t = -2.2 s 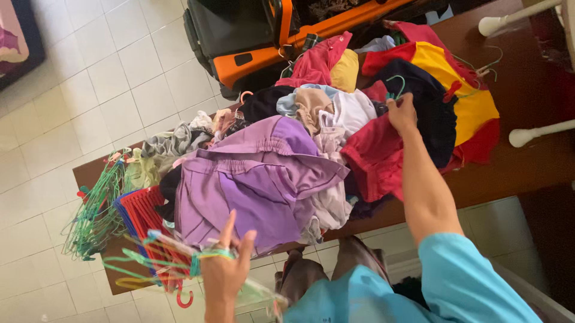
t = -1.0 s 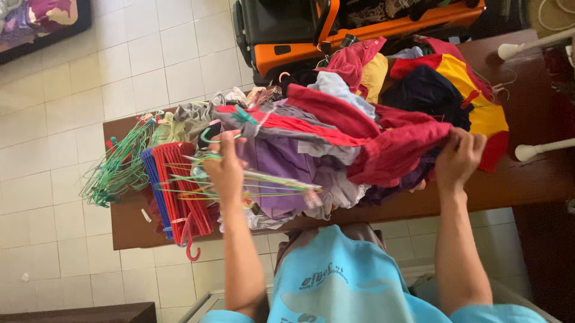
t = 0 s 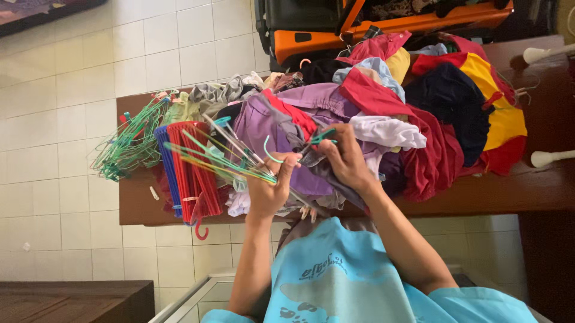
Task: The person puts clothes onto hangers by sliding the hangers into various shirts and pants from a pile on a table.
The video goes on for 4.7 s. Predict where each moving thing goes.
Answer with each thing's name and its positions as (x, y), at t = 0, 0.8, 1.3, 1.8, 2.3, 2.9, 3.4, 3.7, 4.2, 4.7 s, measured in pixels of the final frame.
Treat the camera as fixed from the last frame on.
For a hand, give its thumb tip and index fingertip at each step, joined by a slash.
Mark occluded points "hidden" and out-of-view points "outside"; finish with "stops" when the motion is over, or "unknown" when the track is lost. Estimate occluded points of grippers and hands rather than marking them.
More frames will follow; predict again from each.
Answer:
bunch of wire hangers: (241, 163) (238, 158) (212, 171) (219, 172) (259, 177) (307, 206) (243, 180) (237, 159) (255, 156) (308, 156)
grey garment with red trim: (305, 144) (298, 134) (300, 155) (311, 164) (321, 148) (314, 118) (334, 116) (344, 107) stops
green wire hanger: (292, 151) (306, 155) (280, 147) (279, 147) (319, 170) (334, 218) (263, 162) hidden hidden hidden
navy shorts: (451, 106) (451, 106) (451, 106) (451, 106) (451, 106) (451, 106) (451, 106) (451, 106) (443, 104) (520, 115)
red clothespin: (492, 100) (492, 100) (492, 100) (492, 100) (492, 100) (492, 100) (492, 100) (492, 100) (492, 100) (414, 122)
left hand: (291, 157)/(296, 156) (306, 150)/(305, 150) (246, 124)/(250, 132) (223, 112)/(234, 116) (258, 118)/(267, 121) (277, 148)/(290, 154) (160, 174)/(176, 178) (193, 140)/(188, 127) (269, 144)/(257, 122) (364, 152)/(356, 123)
right hand: (324, 142)/(327, 132) (317, 169)/(324, 158) (337, 192)/(326, 174) (344, 203)/(354, 200) (345, 159)/(350, 155) (341, 129)/(344, 112) (352, 140)/(363, 122) (365, 150)/(364, 138) (464, 131)/(473, 129) (442, 155)/(452, 148)

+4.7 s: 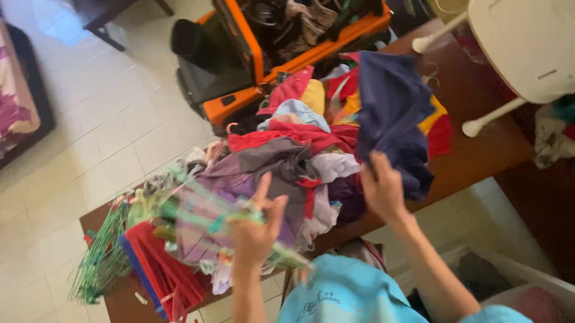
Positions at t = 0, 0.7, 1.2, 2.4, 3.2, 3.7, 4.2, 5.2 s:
bunch of wire hangers: (234, 224) (190, 260) (228, 248) (228, 252) (216, 251) (229, 226) (284, 236) (285, 221)
navy shorts: (394, 121) (264, 226) (305, 238) (312, 186) (310, 182) (290, 162) stops
green wire hanger: hidden (273, 195) (303, 173) (359, 137) (335, 164) (365, 122) (309, 174) (311, 180)
red clothespin: (340, 135) (281, 182) (302, 184) (256, 187) (243, 179) (246, 172) (269, 187) (299, 182)
left hand: (282, 200)/(268, 176) (277, 230)/(264, 222) (285, 224)/(279, 212) (257, 201)/(253, 201) (248, 190)/(241, 193) (239, 184)/(237, 177) (240, 211)/(251, 202) (307, 198)/(287, 184)
right hand: (363, 166)/(368, 157) (309, 233)/(314, 208) (306, 187)/(306, 190) (370, 135)/(361, 138) (384, 134)/(368, 141) (450, 119)/(419, 124) (390, 161)/(363, 169) (377, 143)/(355, 159)

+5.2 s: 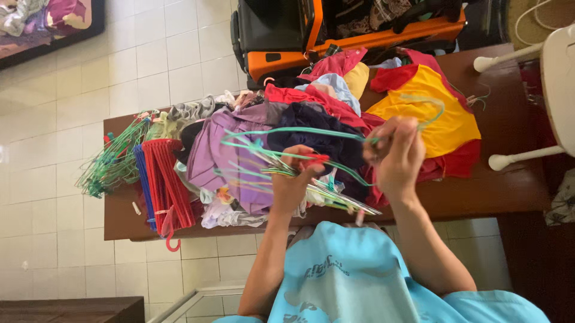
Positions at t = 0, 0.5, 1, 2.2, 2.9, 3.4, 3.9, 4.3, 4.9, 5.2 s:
bunch of wire hangers: (296, 179) (281, 174) (324, 172) (304, 154) (282, 142) (313, 169) (248, 188) (244, 172) (272, 119) (266, 126)
green wire hanger: (337, 144) (338, 149) (336, 173) hidden hidden hidden hidden hidden hidden hidden
red clothespin: (314, 160) (326, 157) (335, 155) hidden hidden (315, 151) hidden hidden hidden hidden
yellow and red shirt: (429, 112) (429, 112) (429, 112) (374, 124) (358, 124) (371, 134) (382, 130) stops
green wire hanger: hidden hidden (479, 91) (320, 141) (296, 119) (271, 181) (252, 175) hidden hidden hidden
bright red shorts: hidden hidden hidden (453, 96) (453, 96) (453, 96) (433, 109) (434, 94) (362, 122) (390, 152)
pale green wire hanger: hidden hidden hidden (481, 92) (481, 92) (481, 92) (481, 92) (491, 77) hidden hidden
left hand: (324, 165)/(310, 147) (318, 163)/(313, 146) (296, 168)/(300, 155) (346, 135)/(347, 139) (316, 95)/(312, 108) (271, 108)/(278, 117) (191, 157)/(190, 153) (226, 146)/(217, 137) (332, 126)/(318, 91) (337, 156)/(337, 151)
right hand: (414, 125)/(386, 138) (330, 157)/(330, 140) (442, 108)/(429, 108) (362, 178)/(362, 162) (394, 175)/(391, 170) (384, 158)/(387, 162) (441, 136)/(453, 136) (435, 125)/(442, 123) (403, 150)/(396, 140) (411, 105)/(398, 100)

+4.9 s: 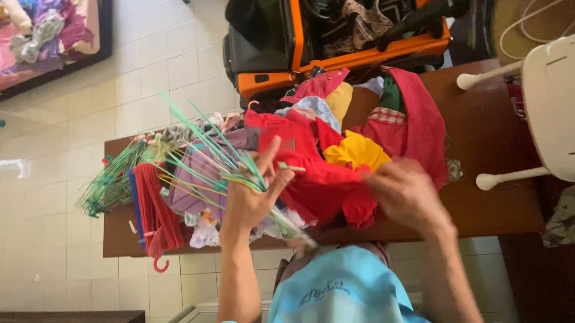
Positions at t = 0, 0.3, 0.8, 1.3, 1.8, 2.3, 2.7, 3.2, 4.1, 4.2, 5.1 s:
bunch of wire hangers: (229, 170) (222, 179) (241, 220) (246, 223) (238, 225) (255, 229) (259, 233) (257, 223) (284, 235) (276, 244) (211, 226)
bright red shorts: (314, 175) (335, 214) (295, 189) (318, 189) (322, 185) (318, 178) (324, 168) (289, 195) (296, 155) (306, 166) (318, 144)
pale green wire hanger: hidden hidden hidden hidden hidden (256, 219) (244, 219) (259, 250) (270, 250) (278, 258) hidden
left hand: (292, 173)/(276, 138) (296, 206)/(297, 200) (275, 192)/(280, 182) (265, 187)/(271, 178) (265, 185)/(271, 177) (264, 186)/(271, 180) (254, 185)/(266, 178) (261, 179)/(278, 178) (213, 186)/(227, 181) (205, 182)/(220, 184) (165, 225)/(181, 236)
right hand: (373, 189)/(364, 180) (372, 148)/(357, 145) (299, 202)/(299, 188) (316, 209)/(317, 197) (302, 217)/(299, 205) (306, 187)/(302, 181) (303, 213)/(319, 191) (307, 252)/(309, 249) (334, 216)/(339, 212) (338, 205)/(339, 193) (404, 158)/(406, 153)

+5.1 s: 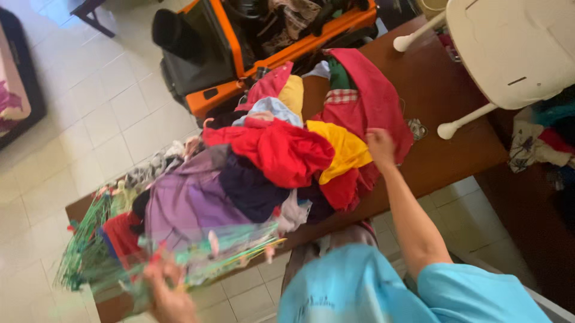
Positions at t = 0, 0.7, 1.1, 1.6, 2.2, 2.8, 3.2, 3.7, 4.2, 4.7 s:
bunch of wire hangers: (198, 260) (213, 265) (212, 248) (243, 199) (208, 217) (221, 204) (235, 210) (237, 212) (262, 211) (260, 209)
red shirt with plaid trim: (368, 108) (323, 107) (321, 119) (312, 126) (270, 161) (275, 172) (279, 170) (282, 173) (288, 176) (292, 179)
thin pale wire hanger: hidden hidden (301, 150) (290, 126) (285, 187) hidden hidden hidden hidden hidden
left hand: (148, 275)/(168, 280) (177, 249)/(188, 255) (217, 234)/(225, 232) (293, 184)/(272, 163) (261, 190)/(259, 180) (293, 185)/(283, 177) (298, 189)/(289, 187) (288, 191)/(283, 189) (286, 191)/(286, 190) (286, 198)/(285, 197)
right hand: (369, 137)/(370, 130) (313, 179)/(316, 178) (332, 153)/(339, 143) (328, 160)/(329, 156) (315, 174)/(310, 168) (313, 177)/(311, 170) (305, 185)/(307, 174) (304, 185)/(304, 181) (300, 197)/(301, 191) (304, 206)/(299, 198)

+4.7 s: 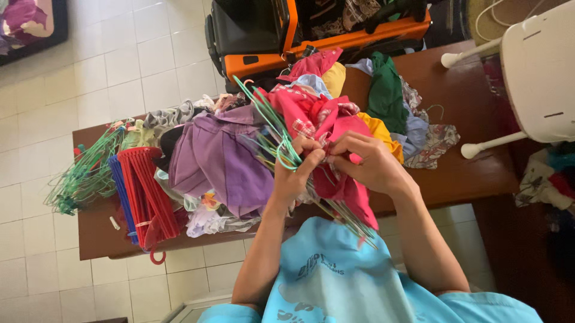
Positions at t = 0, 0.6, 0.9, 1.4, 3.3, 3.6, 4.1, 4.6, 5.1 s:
bunch of wire hangers: (292, 157) (269, 163) (257, 165) (267, 175) hidden (254, 160) (269, 118) (238, 141) (243, 148)
red shirt with plaid trim: (328, 139) (306, 125) (319, 133) (325, 133) (366, 197) stops
thin pale wire hanger: hidden (316, 151) (304, 156) (294, 171) hidden hidden hidden hidden hidden
floral garment: (433, 141) (433, 141) (433, 141) (433, 141) (427, 98) (437, 56) (328, 95) (336, 157) (326, 152)
green wire hanger: (434, 113) (434, 113) (434, 113) (434, 113) (452, 82) (487, 79) (358, 135) (332, 138) (321, 141)
periwinkle blue shirt: (412, 135) (412, 135) (412, 135) (412, 135) (412, 135) (431, 114) (369, 76) (336, 110) (336, 110)
left hand: (321, 153)/(320, 152) (299, 134)/(299, 134) (264, 130)/(271, 134) (253, 133)/(257, 129) unknown
right hand: (334, 166)/(333, 156) (358, 169)/(346, 149) (337, 179)/(337, 169) (400, 162)/(398, 156) (432, 83)/(432, 87) (455, 71)/(458, 73) (354, 143)/(346, 124) (329, 132)/(318, 127) (333, 137)/(326, 135)

